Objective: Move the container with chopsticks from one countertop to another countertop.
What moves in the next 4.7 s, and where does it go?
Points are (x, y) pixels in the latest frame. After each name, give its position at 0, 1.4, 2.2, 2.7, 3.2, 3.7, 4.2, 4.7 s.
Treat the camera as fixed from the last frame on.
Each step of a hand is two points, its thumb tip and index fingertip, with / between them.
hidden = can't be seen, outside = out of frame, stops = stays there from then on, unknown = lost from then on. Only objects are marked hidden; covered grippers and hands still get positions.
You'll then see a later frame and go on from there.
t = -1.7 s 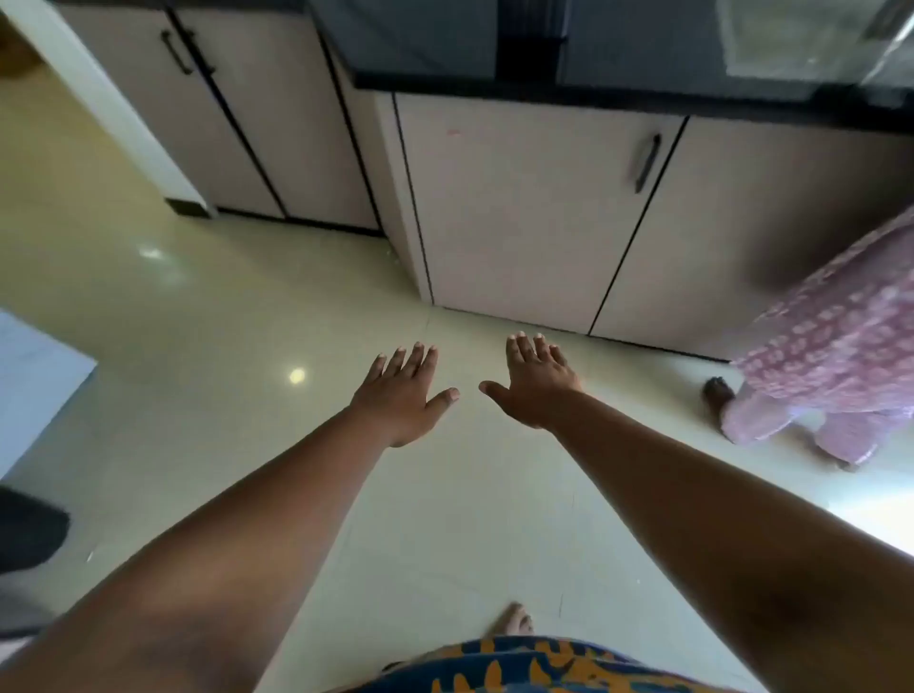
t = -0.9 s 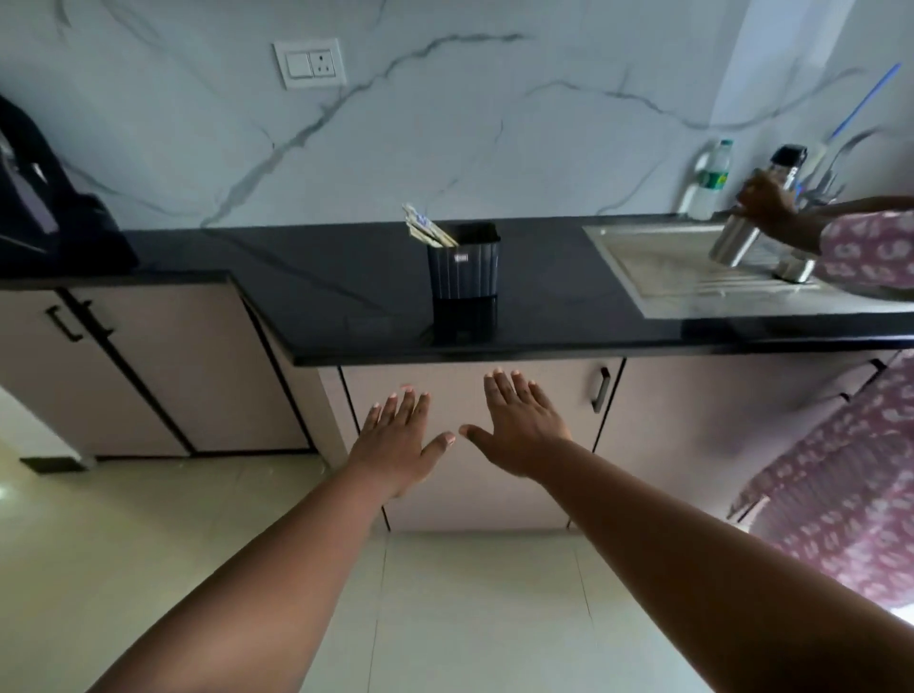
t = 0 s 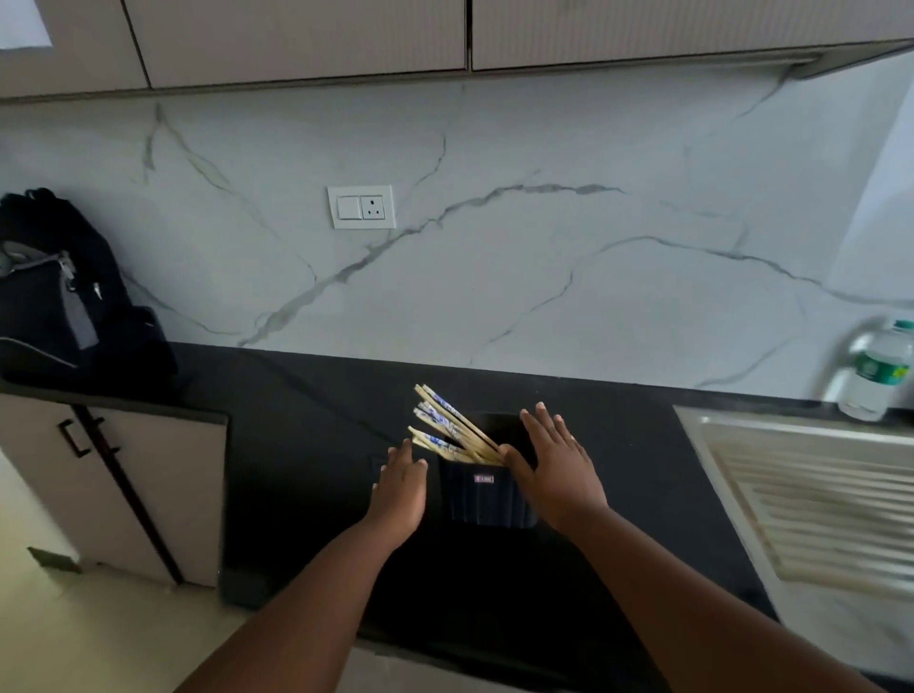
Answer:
dark ribbed chopstick container: (488, 476) (474, 467) (325, 689) hidden hidden hidden hidden hidden
left hand: (419, 460)/(407, 439) (413, 442)/(444, 449) outside unknown
right hand: (504, 445)/(523, 407) (508, 407)/(486, 430) (353, 554)/(324, 598) unknown

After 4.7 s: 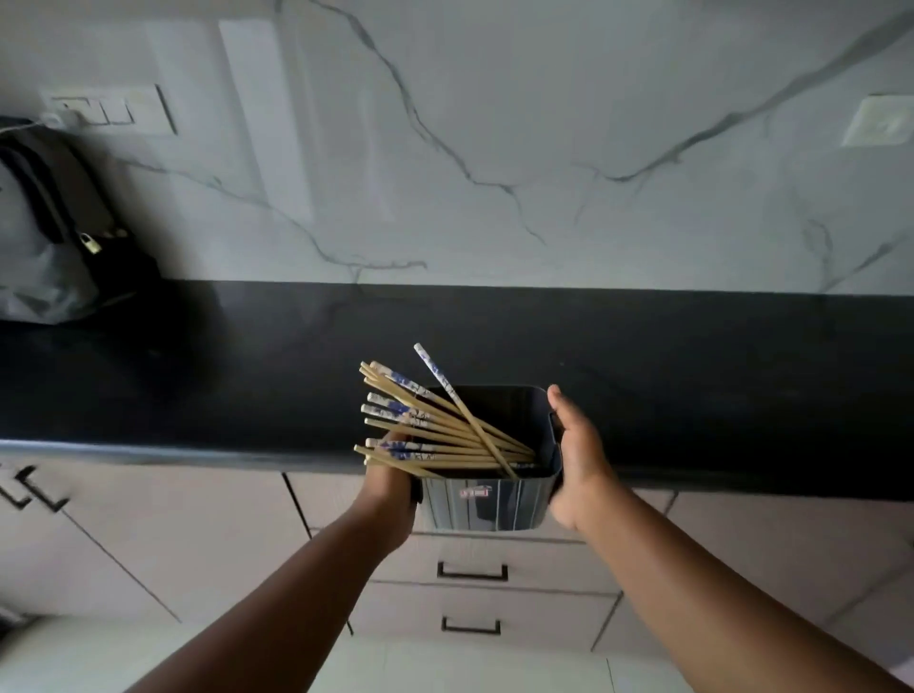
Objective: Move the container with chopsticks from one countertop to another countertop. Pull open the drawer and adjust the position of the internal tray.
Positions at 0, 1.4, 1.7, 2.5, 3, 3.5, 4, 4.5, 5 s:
dark ribbed chopstick container: (486, 462) (461, 355) stops
beige drawer with black handle: (478, 507) (478, 507) (478, 507) (478, 507) (474, 508) (474, 517) (475, 524) (474, 578) (475, 597)
left hand: (412, 429)/(439, 435) (412, 345)/(425, 346) (418, 404)/(401, 385) (468, 560)/(463, 500) (471, 568)/(459, 499) (473, 578)/(458, 509) (462, 554)/(448, 497) (440, 558)/(431, 500) (438, 540)/(429, 509)
right hand: (541, 389)/(513, 411) (533, 321)/(537, 347) (535, 374)/(539, 385) (493, 552)/(486, 499) (500, 551)/(489, 497) (497, 564)/(489, 507) (501, 560)/(489, 516) (518, 644)/(498, 613) (510, 566)/(504, 552)

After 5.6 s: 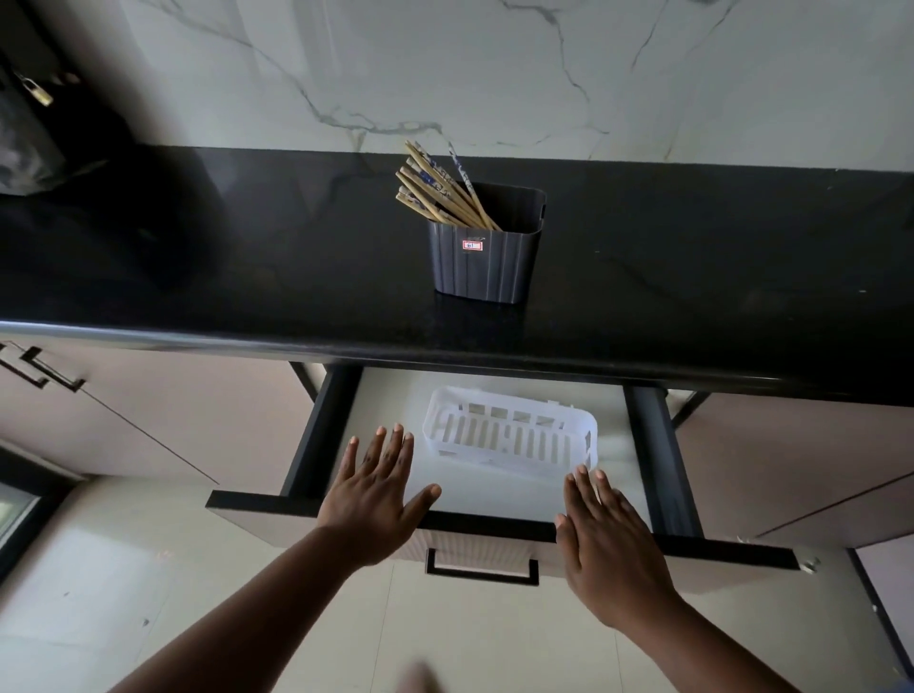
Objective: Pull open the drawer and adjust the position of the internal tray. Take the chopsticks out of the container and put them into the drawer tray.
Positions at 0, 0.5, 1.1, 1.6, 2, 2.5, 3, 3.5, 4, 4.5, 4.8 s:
white slotted plastic tray: (510, 433) (512, 440) (508, 429) (489, 478) (487, 467) (481, 424) stops
pair of blue-patterned wooden chopsticks: hidden hidden hidden hidden hidden hidden hidden hidden (450, 175) (497, 187) (477, 196)
left hand: (434, 487)/(408, 428) (433, 421)/(411, 407) (446, 409)/(424, 387) (413, 439)/(422, 443) (394, 439)/(406, 442) (421, 245)/(426, 265) (399, 195)/(390, 190) (407, 220)/(401, 202) (409, 211)/(406, 197) (400, 186)/(392, 184) (400, 186)/(394, 183)
right hand: (565, 523)/(570, 469) (580, 461)/(579, 478) (585, 438)/(586, 422) (582, 470)/(579, 457) (576, 468)/(579, 448) (530, 286)/(521, 290) (489, 199)/(478, 203) (418, 215)/(432, 209) (437, 184)/(444, 188) (488, 164)/(493, 165) (465, 195)/(471, 190)

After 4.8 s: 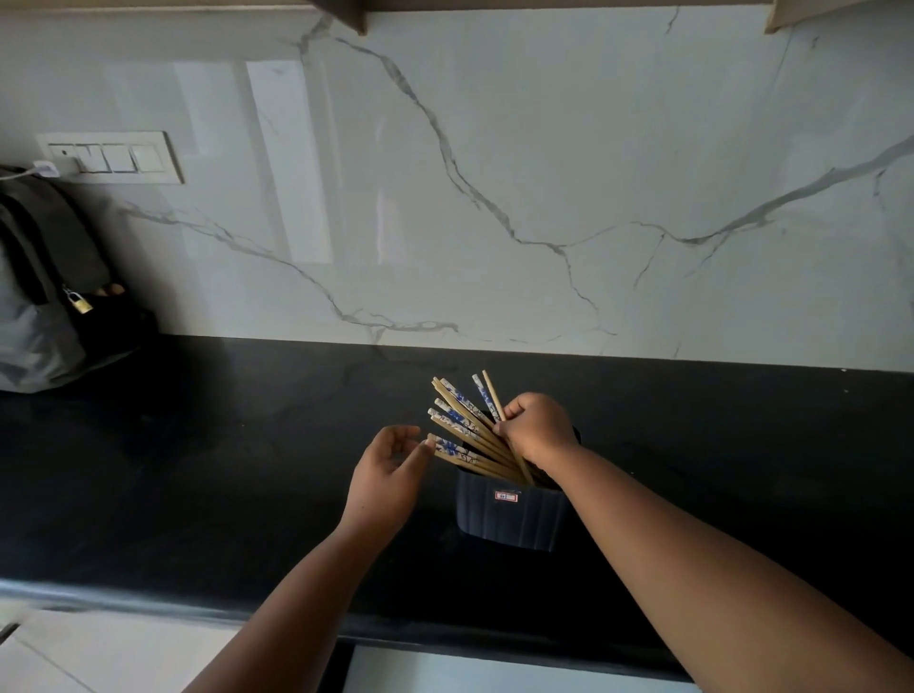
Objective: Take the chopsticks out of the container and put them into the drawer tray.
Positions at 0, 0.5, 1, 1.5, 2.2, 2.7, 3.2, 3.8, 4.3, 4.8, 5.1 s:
pair of blue-patterned wooden chopsticks: (506, 429) (509, 381) (489, 380) (455, 348) (488, 417) (485, 447) (498, 529) (569, 542) (565, 555) outside outside
left hand: (429, 440)/(422, 432) (419, 430)/(431, 390) (478, 395)/(503, 385) (463, 288)/(467, 285) (491, 382)/(507, 368) (495, 409)/(509, 405) (507, 489)/(514, 482) (555, 509)/(573, 503) (546, 521)/(553, 512) (435, 663)/(432, 656) outside
right hand: (491, 426)/(499, 423) (495, 353)/(501, 344) (479, 319)/(481, 311) (471, 289)/(465, 275) (482, 365)/(491, 352) (478, 391)/(491, 379) (489, 471)/(499, 460) (549, 500)/(557, 490) (544, 533)/(554, 540) outside outside

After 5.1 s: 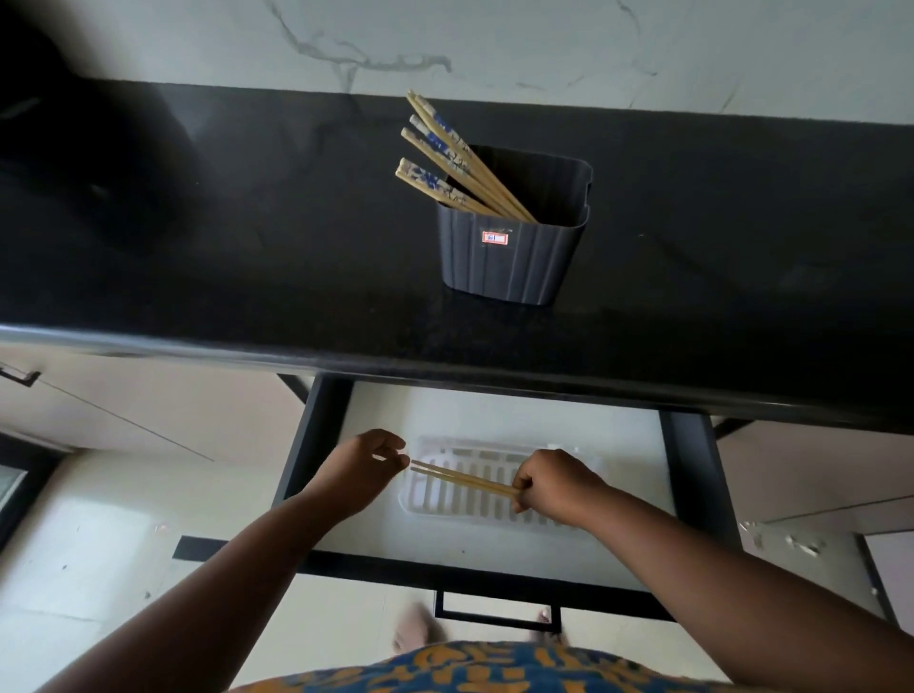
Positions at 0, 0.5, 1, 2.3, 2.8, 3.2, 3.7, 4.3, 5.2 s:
pair of blue-patterned wooden chopsticks: (494, 487) (489, 519) stops
pair of blue-patterned wooden chopsticks: hidden hidden hidden (447, 185) (492, 110) outside (471, 25) (487, 112) (514, 164)
left hand: (406, 455)/(404, 444) (409, 456)/(406, 449) (435, 427)/(432, 416) (422, 160)/(419, 193) (482, 85)/(474, 62) (517, 25)/(521, 12) (465, 42)/(482, 70) (486, 140)/(502, 141) (512, 203)/(520, 201)
right hand: (518, 505)/(515, 507) (509, 532)/(501, 518) (512, 472)/(501, 473) (427, 186)/(436, 168) (466, 115)/(476, 118) outside (499, 88)/(461, 86) (498, 179)/(458, 156) (504, 153)/(509, 153)

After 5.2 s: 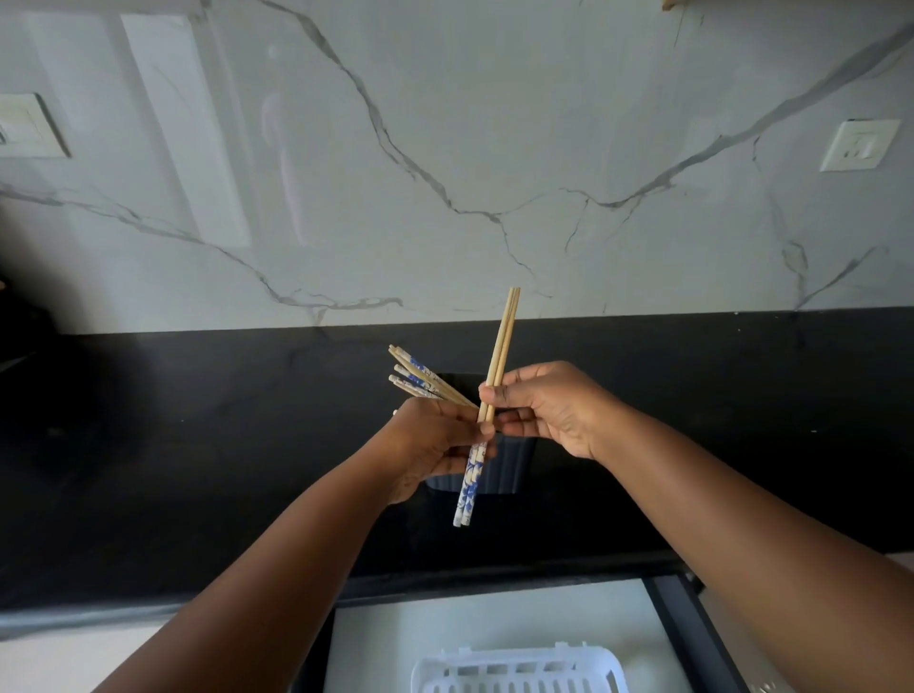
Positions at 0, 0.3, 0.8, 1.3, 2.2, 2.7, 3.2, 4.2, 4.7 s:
pair of blue-patterned wooden chopsticks: (488, 407) (491, 482) outside outside outside outside outside hidden hidden
blue-patterned wooden chopstick: hidden hidden hidden hidden hidden hidden (454, 427) (437, 340) (405, 272)
blue-patterned wooden chopstick: hidden hidden hidden hidden hidden hidden hidden (499, 292) (521, 304)
left hand: (491, 432)/(496, 429) (470, 586)/(468, 573) (399, 530)/(379, 497) (400, 529)/(368, 484) (400, 528)/(369, 483) (400, 530)/(368, 484) (418, 481)/(386, 449) (363, 311)/(369, 325) (347, 333)/(348, 327)
right hand: (479, 398)/(480, 394) (481, 504)/(483, 495) outside outside outside outside (472, 397)/(467, 398) (501, 271)/(502, 263) (551, 263)/(550, 263)

